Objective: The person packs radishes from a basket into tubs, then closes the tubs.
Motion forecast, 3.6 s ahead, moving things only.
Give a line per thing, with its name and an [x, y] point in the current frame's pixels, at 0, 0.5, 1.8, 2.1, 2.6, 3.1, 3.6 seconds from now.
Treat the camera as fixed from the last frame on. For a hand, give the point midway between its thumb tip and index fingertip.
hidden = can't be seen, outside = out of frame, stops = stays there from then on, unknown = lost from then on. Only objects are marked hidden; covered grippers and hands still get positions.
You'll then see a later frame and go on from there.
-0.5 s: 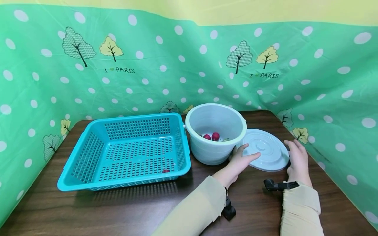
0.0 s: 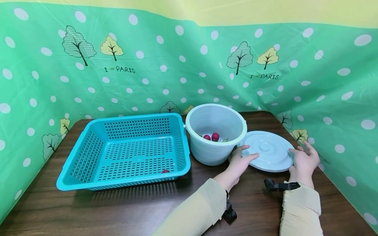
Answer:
round pale blue tub lid: [267, 151] [269, 147] [286, 131] [284, 128] [272, 122] [253, 116] [231, 114]
left hand: [261, 150] [267, 151] [291, 149] [285, 149] [267, 144] [237, 129] [211, 118]
right hand: [306, 146] [310, 146] [337, 130] [337, 127] [316, 120] [296, 116] [270, 118]

